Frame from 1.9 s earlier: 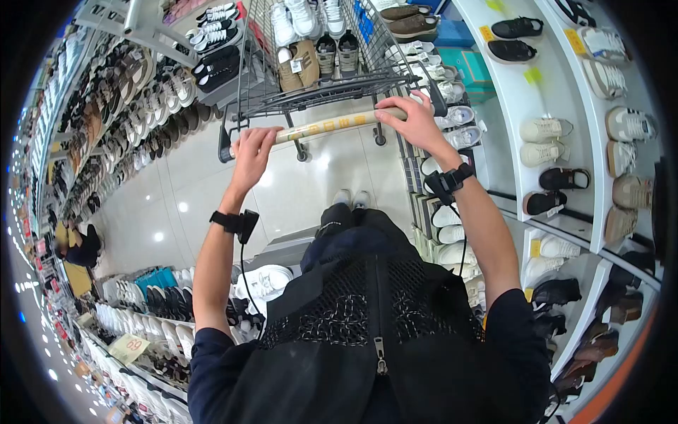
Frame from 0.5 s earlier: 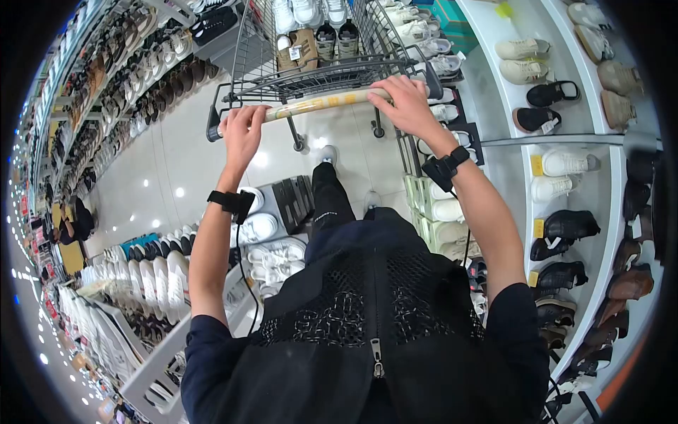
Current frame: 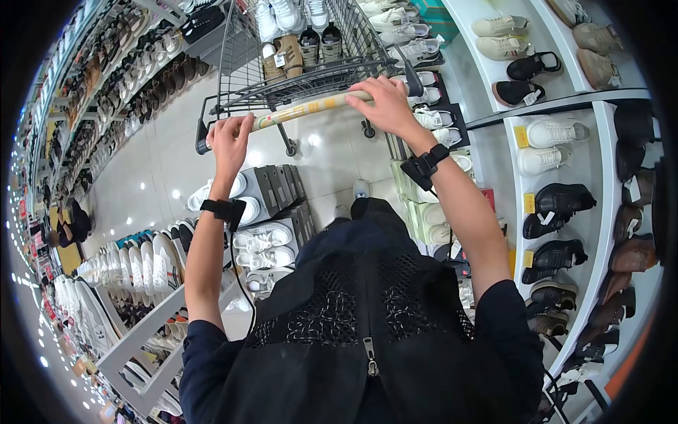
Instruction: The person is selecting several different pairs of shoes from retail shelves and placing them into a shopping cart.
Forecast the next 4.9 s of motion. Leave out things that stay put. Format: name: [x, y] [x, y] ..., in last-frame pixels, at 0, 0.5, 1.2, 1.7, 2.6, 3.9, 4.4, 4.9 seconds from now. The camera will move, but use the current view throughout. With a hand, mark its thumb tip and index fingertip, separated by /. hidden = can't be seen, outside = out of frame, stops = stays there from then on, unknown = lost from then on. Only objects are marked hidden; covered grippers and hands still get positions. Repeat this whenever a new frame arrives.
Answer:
wire shopping cart: [300, 57] [294, 39] outside outside outside outside stops
cream sneaker with taupe collar: [390, 18] [390, 18] [390, 18] [390, 18] [390, 18] [381, 20] [381, 3] outside
cream sneaker with taupe collar: [400, 34] [400, 34] [400, 34] [400, 34] [400, 34] [397, 36] [405, 24] outside
left hand: [252, 120]/[248, 122] [246, 80]/[242, 83] outside outside outside outside/[364, 5] outside outside
right hand: [347, 103]/[354, 93] [333, 62]/[344, 55] outside outside outside [384, 10]/[377, 17] outside outside

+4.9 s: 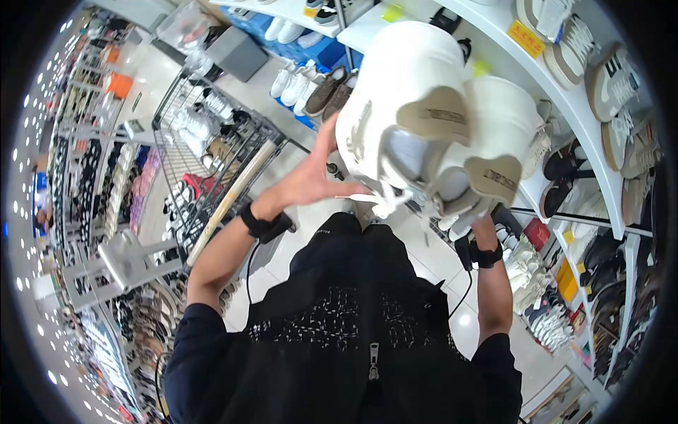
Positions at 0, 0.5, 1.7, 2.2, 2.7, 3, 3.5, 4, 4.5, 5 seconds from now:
wire shopping cart: [212, 159] [212, 159] [212, 159] [212, 159] [212, 159] [212, 159] [240, 167] [282, 202] [335, 242] [367, 280]
cream sneaker with taupe collar: [403, 111] [286, 83] [254, 170] [249, 181] [227, 170] [226, 163] stops
cream sneaker with taupe collar: [487, 148] [373, 64] [260, 147] [261, 162] [238, 153] [238, 146] stops
left hand: [366, 181]/[350, 108] [230, 167]/[212, 115] [217, 156]/[215, 154] [217, 162]/[212, 169] [167, 169]/[166, 169] [186, 223]/[195, 227] [219, 249]/[225, 251] [282, 302]/[283, 301] [355, 354]/[350, 349] [412, 388]/[407, 381]
right hand: [434, 200]/[440, 167] [337, 164]/[338, 91] [208, 149]/[214, 144] [217, 156]/[235, 153] [178, 139]/[190, 137] [214, 180]/[236, 169] [251, 207]/[272, 192] [327, 260]/[338, 239] [400, 317]/[403, 294] [454, 359]/[455, 338]

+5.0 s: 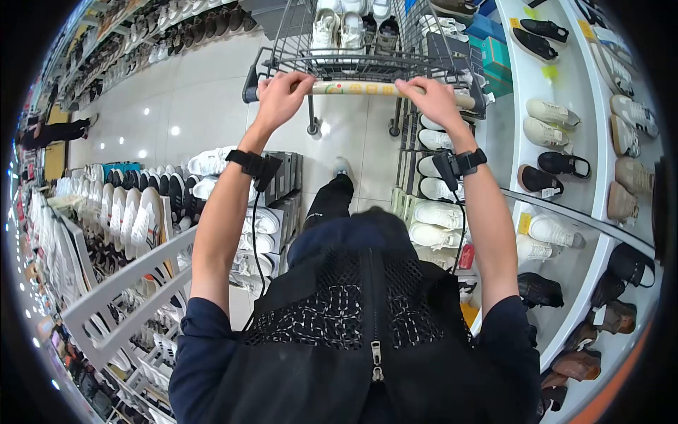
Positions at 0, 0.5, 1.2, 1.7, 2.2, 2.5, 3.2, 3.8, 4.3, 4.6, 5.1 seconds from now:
wire shopping cart: [358, 45] [352, 110] [350, 195] [344, 223] [342, 238] [337, 230] stops
white sneaker with navy and red heel: hidden hidden [411, 324] [411, 324] [411, 324] [411, 324] [411, 324] [413, 323] [417, 359] [406, 398] outside
white sneaker with navy and red heel: hidden hidden [407, 340] [407, 340] [407, 340] [407, 340] [407, 340] [410, 340] [414, 376] [404, 409] outside
left hand: [311, 86]/[311, 87] [302, 216]/[300, 208] [293, 319]/[290, 308] [295, 344]/[293, 332] [295, 355]/[293, 345] [340, 387]/[342, 385] [380, 339]/[382, 329] [399, 332]/[394, 324] [391, 370]/[403, 360] [387, 408]/[417, 397] outside
right hand: [395, 89]/[405, 92] [384, 219]/[396, 207] [358, 326]/[371, 309] [352, 354]/[364, 338] [359, 376]/[366, 365] [376, 381]/[376, 374] [379, 356]/[376, 352] [394, 346]/[388, 339] [386, 380]/[395, 372] [381, 412]/[401, 407] outside

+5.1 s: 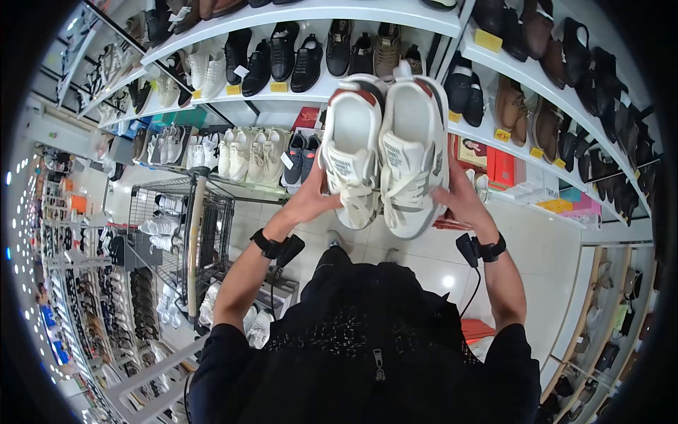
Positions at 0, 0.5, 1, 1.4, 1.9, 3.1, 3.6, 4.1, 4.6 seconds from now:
white sneaker with navy and red heel: [353, 152] [407, 182] [443, 190] [433, 196] [478, 183] [273, 279] [157, 311] [126, 249] [169, 230]
white sneaker with navy and red heel: [412, 155] [461, 165] [496, 178] [479, 181] [500, 170] [320, 196] [185, 209] [144, 196] [191, 198]
left hand: [352, 200]/[336, 140] [445, 213]/[418, 172] [463, 216]/[440, 181] [459, 220]/[430, 190] [479, 230]/[456, 169] [305, 301]/[253, 273] [183, 320]/[164, 305] [108, 238]/[107, 230] [169, 221]/[173, 221]
right hand: [425, 191]/[434, 146] [498, 201]/[495, 166] [541, 221]/[528, 163] [501, 243]/[488, 193] [496, 228]/[498, 193] [331, 264]/[315, 242] [186, 280]/[175, 256] [111, 219]/[115, 211] [164, 208]/[169, 208]

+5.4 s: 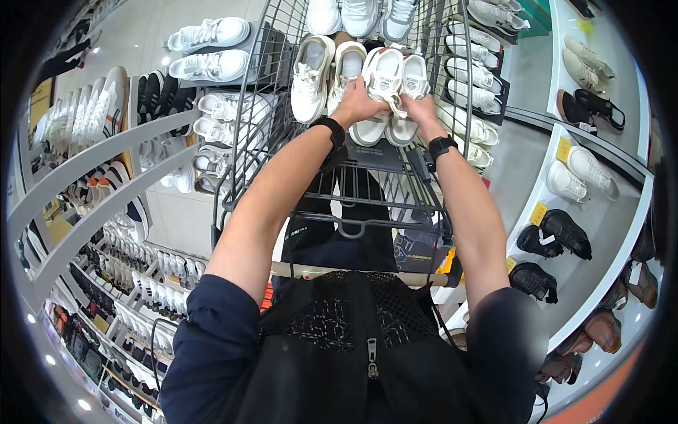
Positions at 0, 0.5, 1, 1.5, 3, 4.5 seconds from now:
wire shopping cart: [355, 132] [355, 132] [355, 132] [355, 132] [326, 221] [317, 312]
cream sneaker with taupe collar: [345, 72] [343, 84] [340, 87] [330, 83] [299, 277] [299, 277]
white sneaker with navy and red heel: [378, 90] [376, 96] [380, 96] [369, 91] [328, 283] [328, 283]
left hand: [393, 108]/[361, 74] [338, 81]/[344, 67] [343, 86]/[343, 79] [335, 82]/[335, 78] [268, 294]/[265, 278] [277, 370]/[276, 364]
right hand: [402, 93]/[405, 90] [399, 95]/[409, 73] [382, 87]/[396, 75] [370, 82]/[377, 71] [373, 301]/[388, 290] [327, 376]/[335, 369]

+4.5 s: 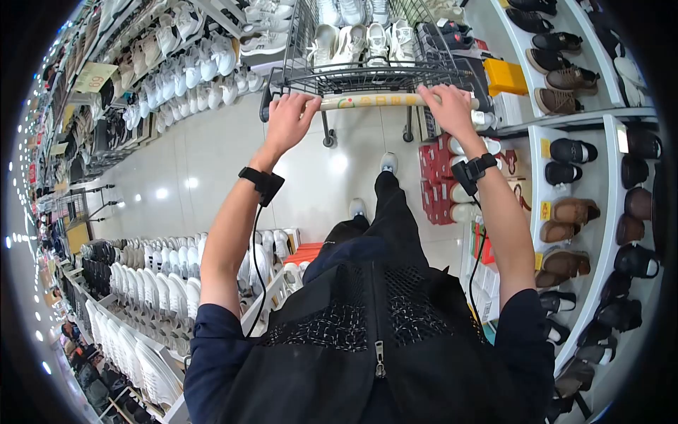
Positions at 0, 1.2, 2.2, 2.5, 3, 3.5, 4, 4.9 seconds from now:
wire shopping cart: [366, 55] [344, 51] stops
beige sneaker with mustard heel: [463, 192] [463, 192] [463, 192] [472, 189] [469, 190] [481, 206] [511, 253] [500, 356]
beige sneaker with mustard heel and tag: [465, 213] [465, 213] [465, 213] [472, 209] [469, 211] [480, 231] [512, 286] [486, 354]
left hand: [317, 102]/[314, 102] [462, 259]/[458, 255] [461, 189]/[446, 180] [465, 196]/[460, 185] [467, 201]/[472, 179] [478, 220]/[485, 198] [516, 281]/[519, 250] [492, 395]/[516, 359]
right hand: [420, 92]/[430, 98] [496, 293]/[493, 288] [464, 210]/[456, 209] [470, 219]/[465, 218] [471, 214]/[469, 215] [477, 241]/[484, 239] [526, 312]/[524, 298] [468, 376]/[492, 359]

